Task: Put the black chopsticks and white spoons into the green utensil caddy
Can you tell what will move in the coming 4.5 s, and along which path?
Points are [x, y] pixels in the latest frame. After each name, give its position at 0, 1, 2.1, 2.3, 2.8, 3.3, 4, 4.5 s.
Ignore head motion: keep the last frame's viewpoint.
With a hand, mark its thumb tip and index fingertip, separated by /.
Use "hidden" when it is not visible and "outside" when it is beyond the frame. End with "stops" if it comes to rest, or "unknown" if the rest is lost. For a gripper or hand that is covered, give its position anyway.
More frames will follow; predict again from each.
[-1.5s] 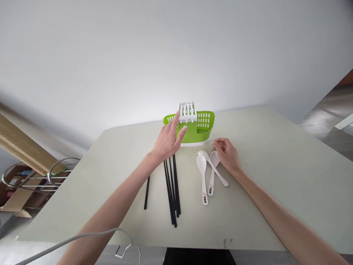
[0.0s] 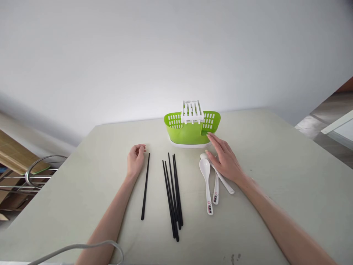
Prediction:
pair of black chopsticks: [146, 185] [146, 185] [154, 189] [154, 188] [152, 185] [132, 175] [119, 154] [110, 159]
left hand: [143, 147]/[146, 147] [163, 164]/[163, 149] [160, 159]/[163, 150] [161, 163]/[159, 148] [157, 161]/[146, 163] [149, 159]/[147, 162] [116, 152]/[123, 156] [103, 146]/[109, 163]
right hand: [209, 152]/[209, 134] [226, 143]/[228, 139] [227, 143]/[228, 141] stops

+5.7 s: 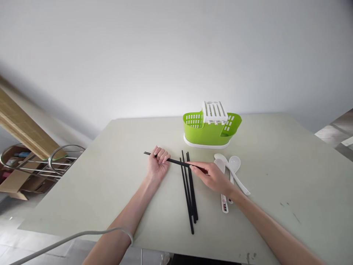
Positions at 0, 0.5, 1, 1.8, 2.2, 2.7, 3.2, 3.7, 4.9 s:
pair of black chopsticks: [175, 162] [177, 160] [177, 148] [182, 117] [157, 93] [183, 108] [185, 108] [184, 110] [185, 112]
left hand: [158, 147]/[155, 156] [161, 143]/[160, 154] [163, 140]/[169, 145] [170, 103]/[170, 113] [148, 79]/[151, 90] [184, 101]/[182, 108] [186, 100]/[185, 105] [186, 102]/[184, 107] [183, 172]/[175, 176]
right hand: [192, 167]/[184, 165] [194, 165]/[187, 164] [203, 157]/[195, 157] [213, 152]/[205, 148] [228, 142]/[223, 139] stops

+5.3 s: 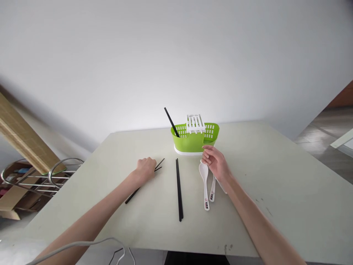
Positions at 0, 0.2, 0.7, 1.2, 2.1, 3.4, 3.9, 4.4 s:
pair of black chopsticks: [145, 182] [140, 171] [165, 149] [164, 150] [163, 153] [169, 122] [172, 125] [172, 125]
pair of black chopsticks: [179, 189] [179, 189] [179, 189] [179, 189] [179, 189] [179, 189] [179, 189] [171, 191]
left hand: [154, 176]/[155, 174] [147, 161]/[146, 164] [158, 138]/[158, 141] [159, 144]/[159, 148] [155, 145]/[159, 149] [170, 120]/[167, 124] [169, 126]/[164, 127] [174, 179]/[170, 179]
right hand: [206, 150]/[204, 148] [205, 151]/[203, 149] [185, 168]/[178, 163] [185, 163]/[178, 162] [187, 161]/[183, 168] [185, 164]/[179, 163] [188, 161]/[183, 160] [193, 160]/[189, 158]

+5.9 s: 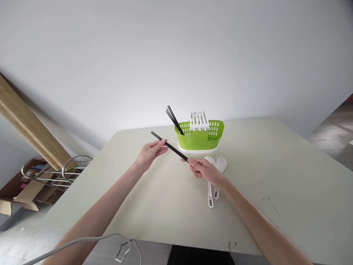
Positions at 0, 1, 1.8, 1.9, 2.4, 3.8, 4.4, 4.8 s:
pair of black chopsticks: [171, 146] [157, 113] [172, 121] stops
white soup spoon: [210, 185] [210, 185] [210, 185] [210, 185] [210, 185] [174, 119] [172, 128] [172, 129]
left hand: [167, 140]/[168, 142] [151, 105]/[149, 111] [174, 119]/[169, 122] [175, 120]/[170, 124] [165, 146]/[164, 153] [163, 166]/[166, 171] stops
right hand: [189, 160]/[181, 162] [192, 158]/[184, 156] [191, 159]/[185, 157] [191, 159]/[185, 157] [227, 157]/[226, 157] [176, 112]/[182, 114] [176, 130]/[179, 129] [174, 131]/[179, 132]

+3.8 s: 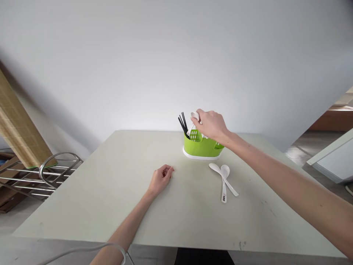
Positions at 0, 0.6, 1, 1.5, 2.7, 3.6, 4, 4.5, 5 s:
white soup spoon: [192, 124] [182, 132] [182, 133] [187, 134] stops
white soup spoon: [223, 177] [223, 177] [223, 177] [223, 177] [224, 173] [192, 135] [195, 137] [199, 139] [199, 139]
right hand: [194, 118]/[197, 121] [186, 134]/[187, 135] [184, 135]/[187, 137] [204, 138]/[202, 137] [219, 164]/[224, 170] [195, 133]/[195, 134] [191, 139]/[192, 141] [217, 156]/[218, 156] [222, 171]/[221, 175]

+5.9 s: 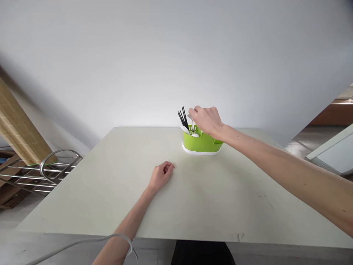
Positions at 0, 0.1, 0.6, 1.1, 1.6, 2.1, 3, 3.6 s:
green utensil caddy: [204, 140] [204, 140] [204, 140] [204, 140] [204, 138] [211, 138] [243, 133] [243, 132]
white soup spoon: [193, 123] [192, 126] [193, 128] [193, 131] stops
left hand: [174, 165]/[174, 170] [174, 165]/[174, 171] [174, 166]/[174, 171] [174, 165]/[174, 170] [173, 164]/[173, 169] [173, 164]/[172, 170] [172, 164]/[171, 170] [184, 149]/[185, 155]
right hand: [195, 116]/[194, 116] [197, 121]/[193, 121] [190, 132]/[190, 132] [209, 136]/[205, 129] [212, 152]/[214, 141] [222, 154]/[221, 141] [244, 153]/[253, 140] [207, 154]/[205, 155]

